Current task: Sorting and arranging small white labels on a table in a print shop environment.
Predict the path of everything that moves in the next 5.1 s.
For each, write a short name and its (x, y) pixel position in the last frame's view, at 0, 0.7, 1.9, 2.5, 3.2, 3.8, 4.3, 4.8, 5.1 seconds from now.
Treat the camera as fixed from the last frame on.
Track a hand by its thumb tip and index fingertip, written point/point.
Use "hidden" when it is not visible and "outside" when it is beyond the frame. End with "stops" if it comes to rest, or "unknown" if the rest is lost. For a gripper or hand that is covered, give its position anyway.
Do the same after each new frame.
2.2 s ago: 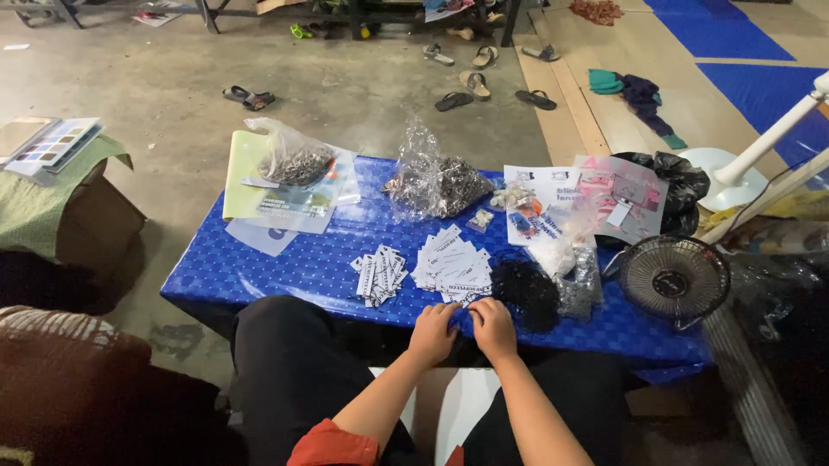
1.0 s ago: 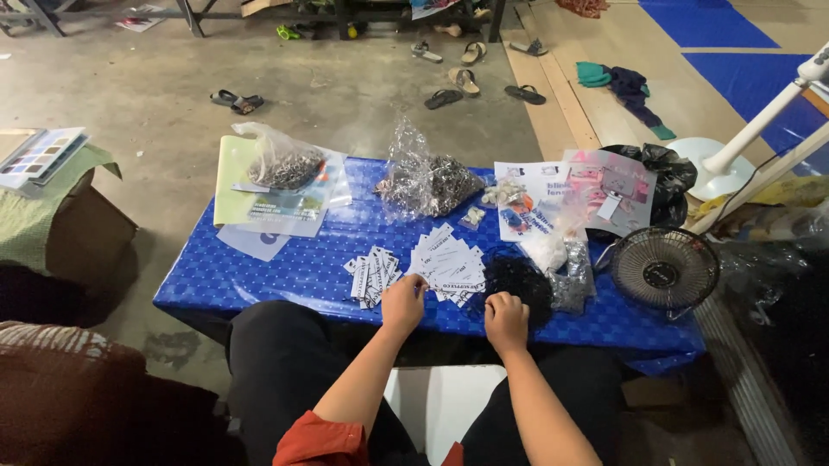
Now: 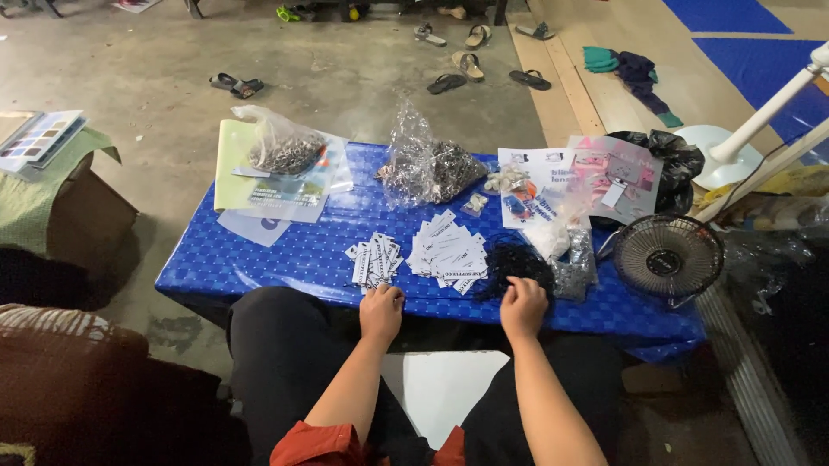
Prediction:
white printed label with blank back: hidden (482, 283) (475, 278) (484, 280) (484, 280) (484, 280) (484, 280) (489, 272) (489, 265)
thin black string: hidden hidden hidden hidden (464, 299) (442, 298) (429, 296) (418, 297) (421, 293)
left hand: (403, 300)/(400, 299) (401, 299)/(399, 297) (399, 283)/(398, 281) (396, 280)/(393, 278) (409, 289)/(407, 287) (400, 301)/(398, 301) (398, 300)/(402, 291) (383, 295)/(388, 286) (394, 295)/(402, 287)
right hand: (512, 287)/(508, 279) (492, 293)/(489, 280) (472, 298)/(471, 290) (517, 287)/(520, 280) (468, 297)/(463, 296) (475, 303)/(475, 302) (494, 294)/(491, 290) (473, 286)/(494, 278) (489, 284)/(495, 276)

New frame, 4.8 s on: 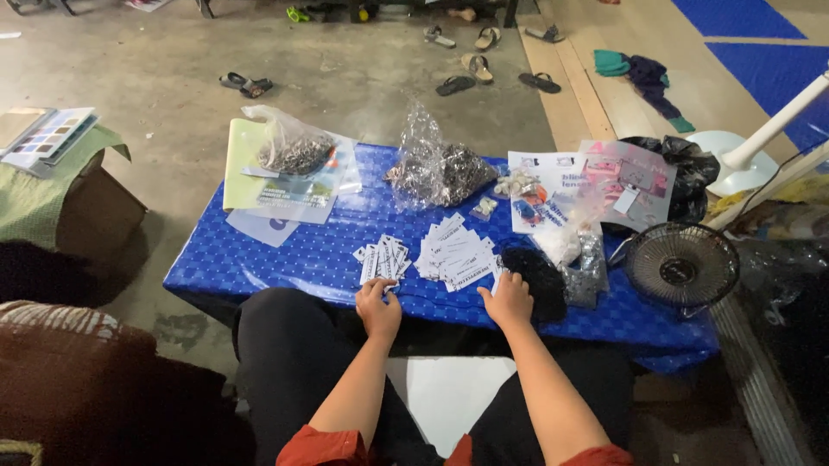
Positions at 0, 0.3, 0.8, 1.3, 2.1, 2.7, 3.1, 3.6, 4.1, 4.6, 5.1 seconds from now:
white printed label: hidden hidden hidden hidden (516, 253) (502, 256) (442, 291) (384, 277) (381, 273) (403, 285) (437, 290)
thin black string: (425, 299) (428, 296) (429, 297) (429, 298) (430, 298) hidden hidden hidden hidden (431, 287) (445, 285)
left hand: (389, 297)/(395, 288) (400, 297)/(409, 290) (403, 298)/(413, 293) (403, 298)/(412, 293) (403, 299)/(413, 294) (420, 304)/(431, 301) (440, 310)/(438, 279) (385, 285)/(379, 270) (369, 274)/(386, 263) (409, 286)/(399, 277) (442, 298)/(440, 280)
right hand: (480, 289)/(501, 282) (497, 287)/(503, 279) (492, 287)/(504, 283) (500, 285)/(510, 283) (506, 255)/(520, 262) (506, 261)/(515, 239) (438, 295)/(440, 291) (420, 298)/(418, 288) (410, 302)/(406, 293) (428, 289)/(428, 291) (448, 290)/(447, 290)

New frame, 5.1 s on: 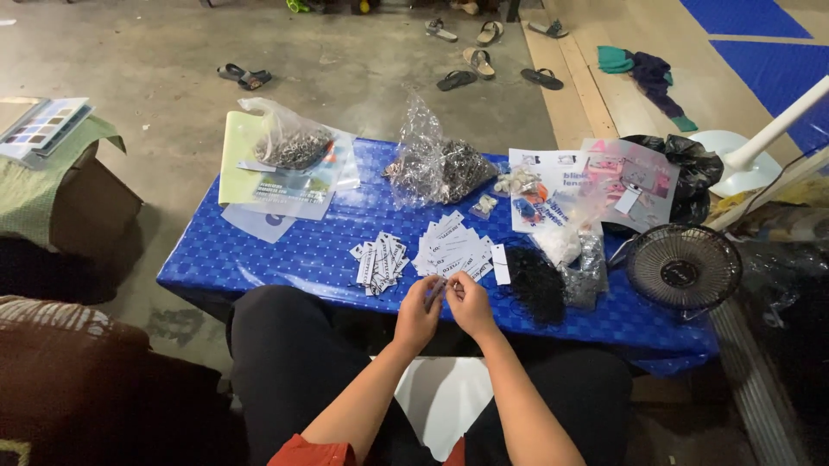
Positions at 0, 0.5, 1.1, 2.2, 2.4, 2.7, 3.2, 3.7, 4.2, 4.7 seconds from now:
white printed label: (437, 290) (445, 284) (448, 321) (437, 324) (440, 322) (451, 312) (470, 301) (480, 302) (491, 292) (494, 286)
thin black string: (444, 285) (445, 281) (441, 294) (440, 296) (441, 295) (438, 283) (442, 279) (442, 279) (444, 279) (459, 296)
left hand: (441, 298)/(439, 280) (440, 300)/(444, 279) (448, 302)/(450, 296) (437, 302)/(443, 300) (431, 296)/(435, 296) (417, 286)/(420, 286) (400, 280)/(404, 279) (399, 281)/(402, 280) (401, 280)/(403, 279) (433, 307)/(435, 301)
right hand: (448, 290)/(447, 290) (448, 287)/(449, 280) (443, 297)/(443, 294) (441, 298)/(442, 300) (444, 298)/(445, 299) (458, 290)/(458, 290) (481, 283)/(482, 281) (488, 278)/(489, 279) (491, 280)/(496, 271) (491, 284)/(503, 273)

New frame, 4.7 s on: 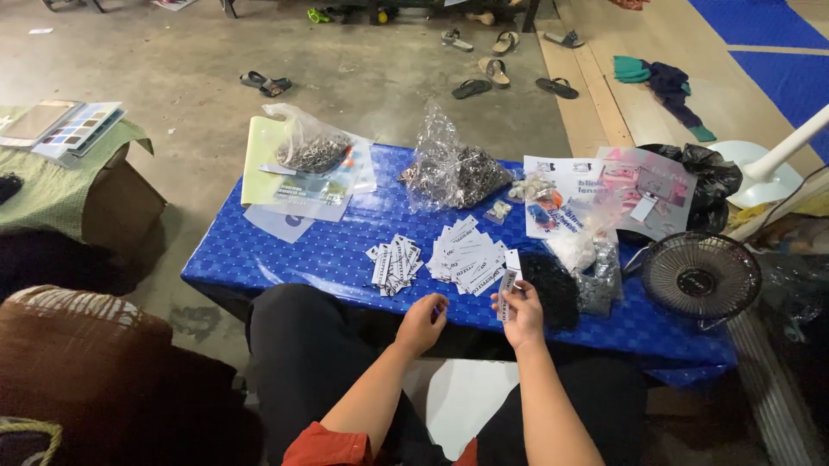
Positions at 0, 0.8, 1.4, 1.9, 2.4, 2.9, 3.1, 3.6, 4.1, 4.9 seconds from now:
white printed label: (505, 295) (464, 309) (475, 295) (455, 328) (462, 304) (470, 292) (470, 290) (451, 299) (458, 288) (453, 289)
thin black string: (470, 304) (456, 307) (465, 311) (459, 315) (453, 308) (457, 309) (460, 307) (461, 316) (450, 309) (455, 311)
left hand: (444, 314)/(447, 308) (459, 310)/(458, 300) (458, 319)/(460, 315) (453, 312)/(453, 311) (449, 306)/(453, 304) (443, 303)/(449, 301) (445, 304)/(452, 300) (462, 320)/(462, 314) (444, 303)/(435, 277) (452, 308)/(451, 301)
right hand: (503, 293)/(515, 282) (463, 306)/(471, 296) (479, 302)/(477, 288) (461, 329)/(458, 319) (468, 304)/(473, 300) (473, 298)/(482, 295) (473, 297)/(481, 296) (462, 306)/(463, 302) (468, 303)/(468, 295) (460, 305)/(462, 300)

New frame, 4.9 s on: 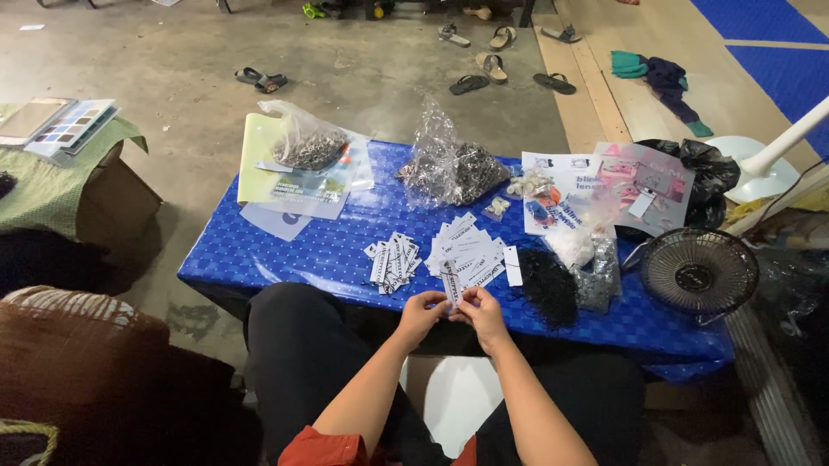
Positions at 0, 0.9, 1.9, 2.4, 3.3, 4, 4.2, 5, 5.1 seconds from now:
left hand: (450, 303)/(449, 296) (420, 288)/(422, 274) (447, 319)/(454, 309) (468, 298)/(476, 282) (426, 299)/(426, 301) (422, 300)/(420, 299) (422, 301)/(420, 299) (416, 295)/(413, 295) (412, 295)/(409, 293)
right hand: (458, 301)/(461, 296) (470, 296)/(466, 295) (531, 286)/(532, 282) (476, 294)/(474, 292) (502, 297)/(501, 297) (519, 292)/(521, 281) (474, 303)/(469, 292) (508, 297)/(507, 297) (516, 297)/(513, 297)

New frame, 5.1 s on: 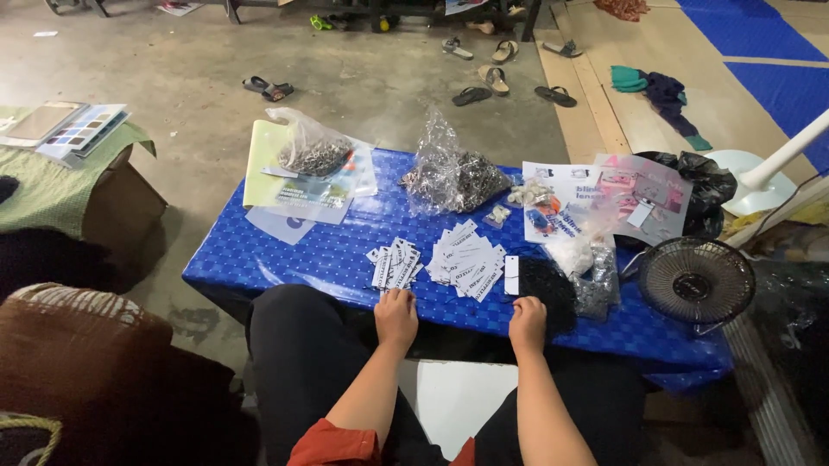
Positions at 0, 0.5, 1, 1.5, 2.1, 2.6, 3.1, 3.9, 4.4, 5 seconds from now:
white printed label: hidden hidden hidden hidden hidden (447, 278) (446, 271) (447, 287) (449, 305) (453, 319)
thin black string: hidden (459, 313) (480, 310) (480, 310) (480, 310) (480, 310) (479, 311) (481, 309) (475, 309) (471, 310)
left hand: (414, 302)/(412, 300) (448, 309)/(448, 308) (464, 298)/(461, 282) (456, 297)/(454, 279) (446, 295)/(454, 290) (450, 285)/(447, 276) (446, 282)/(446, 269) (445, 297)/(444, 282) (450, 312)/(446, 300) (455, 332)/(452, 302)
right hand: (517, 306)/(515, 306) (458, 319)/(449, 298) (474, 307)/(471, 307) (475, 304)/(471, 306) (474, 306)/(471, 307) (477, 305)/(471, 307) (475, 307)/(470, 306) (483, 306)/(476, 302) (468, 304)/(473, 304) (467, 309)/(466, 306)

